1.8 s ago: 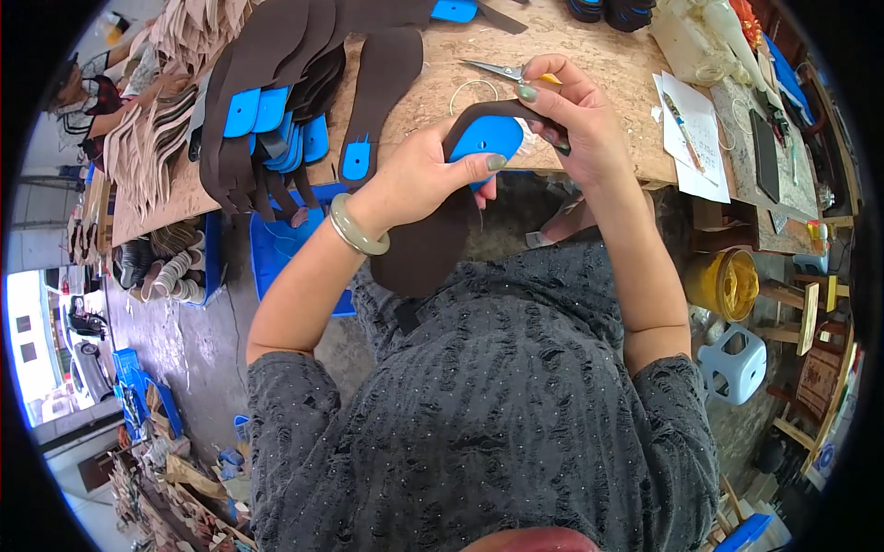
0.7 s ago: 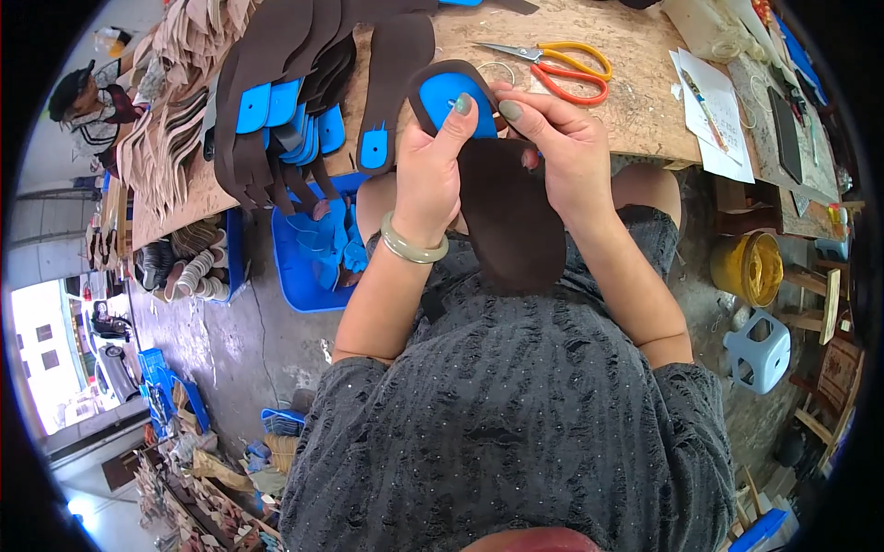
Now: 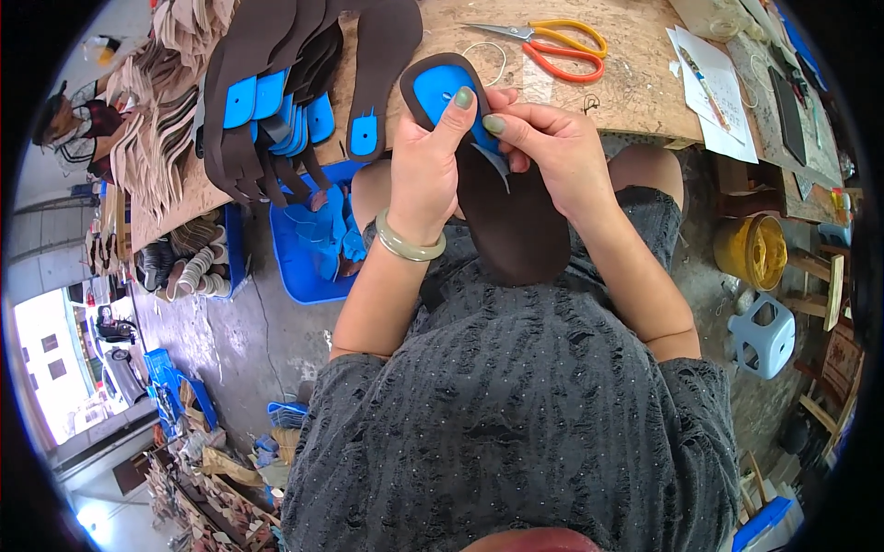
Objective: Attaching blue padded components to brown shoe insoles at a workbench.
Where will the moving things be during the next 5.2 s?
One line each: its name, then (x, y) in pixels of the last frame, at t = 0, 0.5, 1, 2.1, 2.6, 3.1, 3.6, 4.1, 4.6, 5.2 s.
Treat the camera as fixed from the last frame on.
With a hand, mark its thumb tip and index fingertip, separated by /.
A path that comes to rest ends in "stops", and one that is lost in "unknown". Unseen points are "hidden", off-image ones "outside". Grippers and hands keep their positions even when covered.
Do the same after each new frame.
brown insole with blue heel pad: (490, 171) (490, 173) (486, 178) (496, 185) (514, 172) (503, 204) (495, 146) (468, 130) (455, 139) (491, 136)
left hand: (464, 92)/(488, 92) (483, 100)/(483, 94) (463, 101)/(469, 95) (493, 127)/(473, 88) (522, 113)/(502, 77) (513, 163)/(504, 106) (486, 73)/(442, 42) (437, 87)/(439, 60) (448, 120)/(429, 56) (485, 129)/(474, 68)
right hand: (494, 120)/(486, 120) (495, 133)/(484, 116) (502, 126)/(483, 128) (494, 155)/(487, 136) (531, 141)/(526, 123) (527, 175)/(543, 168) (512, 101)/(512, 100) (471, 95)/(472, 90) (452, 123)/(450, 62) (487, 128)/(476, 67)

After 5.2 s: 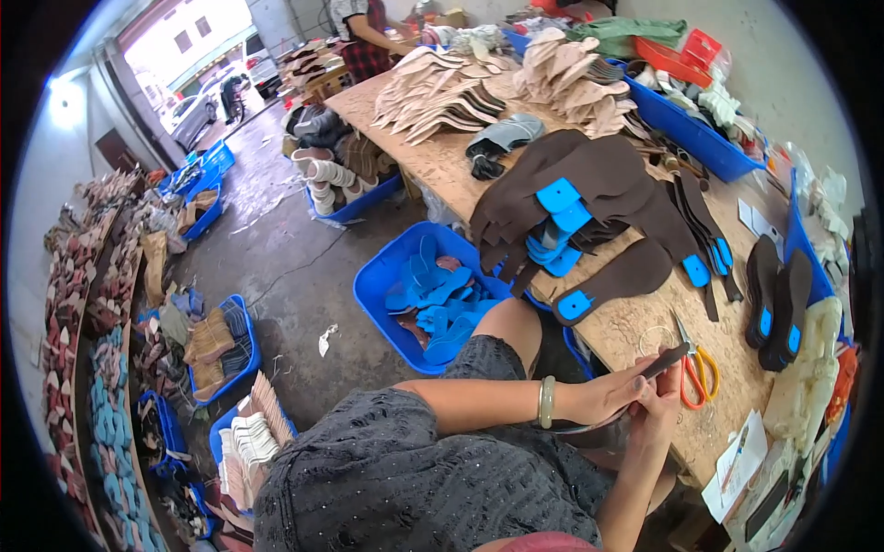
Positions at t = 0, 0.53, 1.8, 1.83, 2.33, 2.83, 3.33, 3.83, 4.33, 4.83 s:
brown insole with blue heel pad: (633, 389) (632, 393) (681, 367) (682, 368) (690, 380) (671, 359) (660, 360) (654, 382) (649, 382) (661, 382)
left hand: (642, 387)/(663, 349) (645, 368)/(670, 368) (665, 351)/(673, 339) (665, 354)/(674, 341) (658, 367)/(663, 352) (676, 345)/(681, 353) (670, 335)/(674, 350) (659, 362)/(659, 378) (654, 364)/(643, 376) (659, 370)/(648, 372)
right hand: (640, 386)/(661, 347) (641, 383)/(658, 355) (720, 341)/(710, 319) (721, 341)/(712, 318) (735, 354)/(723, 324) (727, 341)/(689, 308) (682, 356)/(669, 333) (728, 332)/(699, 302) (689, 351)/(693, 315) (708, 350)/(692, 330)

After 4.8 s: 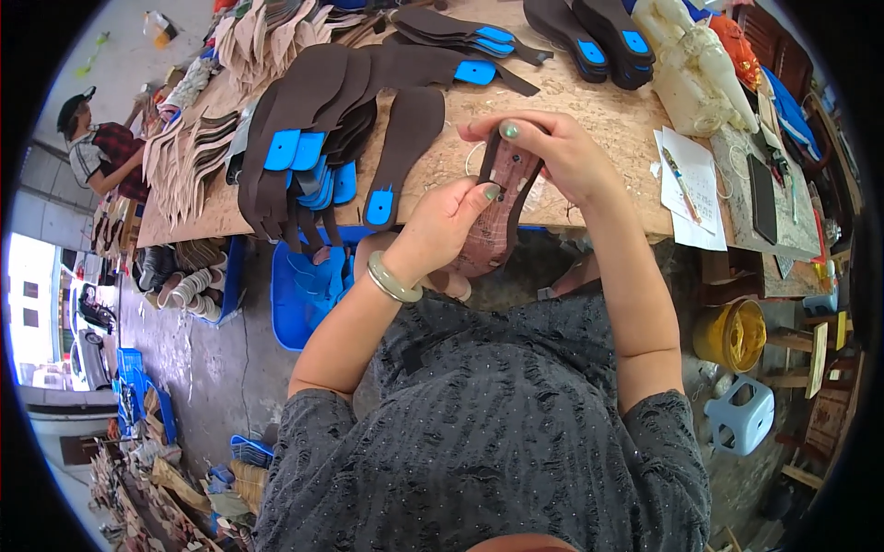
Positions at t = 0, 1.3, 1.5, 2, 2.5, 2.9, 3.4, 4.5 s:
brown insole with blue heel pad: (500, 197) (392, 140) (412, 131) (463, 100) (429, 104) (428, 128) (450, 149) (414, 140)
left hand: (489, 189)/(490, 197) (359, 124)/(437, 101) (363, 129)/(460, 106) (452, 139)/(501, 138) (429, 122)/(478, 128) (377, 85)/(354, 75) (389, 132)/(383, 137) (419, 189)/(415, 165)
right hand: (508, 128)/(478, 128) (455, 210)/(469, 176) (475, 195)/(477, 181) (470, 186)/(479, 162) (458, 197)/(460, 172) (480, 223)/(482, 206) (502, 235)/(512, 169) (494, 33)/(495, 19)

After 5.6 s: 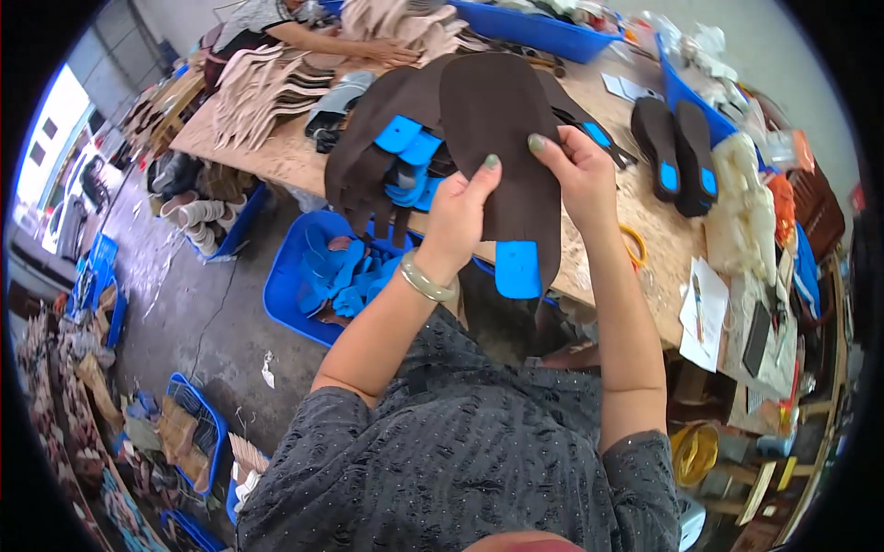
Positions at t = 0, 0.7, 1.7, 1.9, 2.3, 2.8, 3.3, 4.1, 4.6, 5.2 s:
brown insole with blue heel pad: (508, 172) (520, 180) (498, 179) (500, 176) (525, 189) (538, 234) (516, 195) (546, 179) (494, 173) (490, 165)
left hand: (495, 163)/(514, 162) (529, 189)/(539, 179) (512, 203)/(527, 192) (519, 203)/(523, 180) (536, 218)/(542, 196) (534, 257)/(545, 261) (533, 225)/(545, 215) (547, 232)/(562, 227) (519, 206)/(526, 198) (531, 208)/(534, 203)
right hand: (532, 145)/(534, 138) (566, 184)/(561, 178) (551, 199)/(554, 191) (573, 195)/(579, 176) (563, 194)/(566, 170) (559, 231)/(567, 213) (574, 225)/(575, 219) (562, 190)/(557, 187) (541, 274)/(544, 236) (559, 245)/(554, 221)

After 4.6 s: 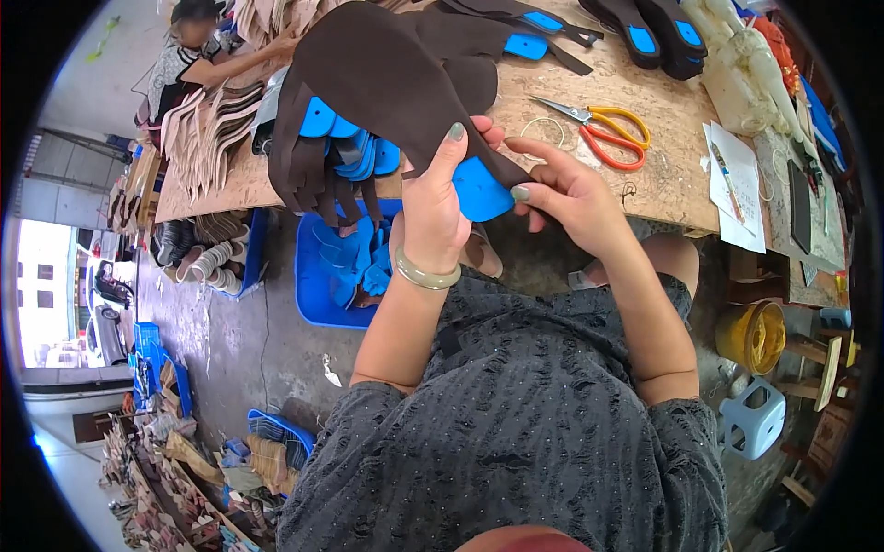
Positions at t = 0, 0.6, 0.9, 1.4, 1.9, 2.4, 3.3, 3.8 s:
brown insole with blue heel pad: (407, 108) (388, 103) (352, 119) (357, 113) (429, 77) (426, 82) (403, 203) (439, 192)
left hand: (459, 129)/(466, 116) (462, 126)/(468, 119) (421, 128)/(429, 120) (417, 124)/(426, 114) (467, 162)/(456, 151) (509, 205)/(497, 172) (454, 166)/(463, 143) (471, 140)/(479, 132)
right hand: (520, 193)/(510, 148) (519, 154)/(504, 129) (494, 174)/(485, 161) (474, 174)/(473, 159) (518, 150)/(516, 144) (542, 136)/(545, 123) (471, 71)/(469, 62) (482, 79)/(487, 69)

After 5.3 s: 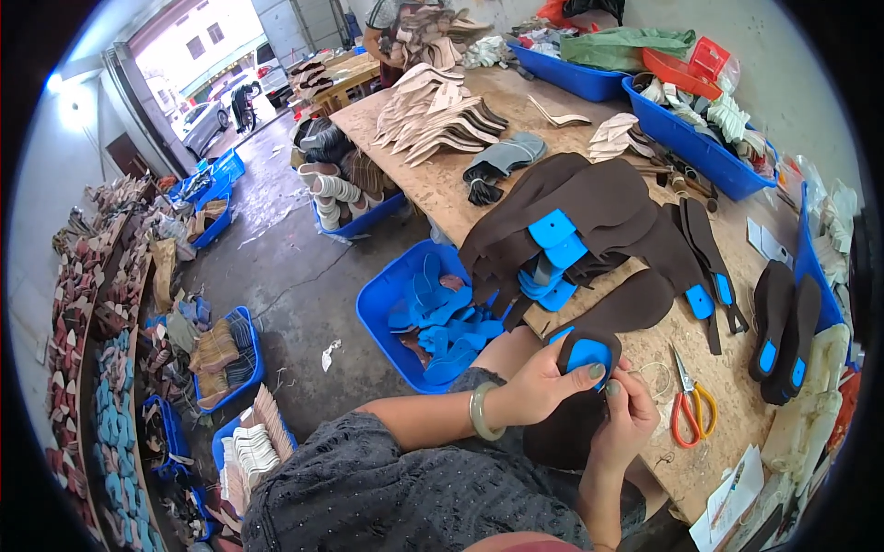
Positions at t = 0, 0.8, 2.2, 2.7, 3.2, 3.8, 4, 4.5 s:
brown insole with blue heel pad: (573, 400) (584, 431) (594, 390) (599, 393) (604, 404) stops
left hand: (597, 372)/(608, 348) (625, 409)/(629, 366) (628, 336)/(635, 303) (627, 339)/(640, 305) (634, 359)/(644, 325) (647, 362)/(651, 347) (646, 357)/(653, 348) (642, 352)/(650, 347)
right hand: (609, 386)/(610, 370) (617, 412)/(625, 389) (603, 407)/(613, 404) (630, 370)/(622, 359) (629, 382)/(623, 373) (628, 382)/(638, 371) (635, 381)/(636, 372) (629, 390)/(625, 373)

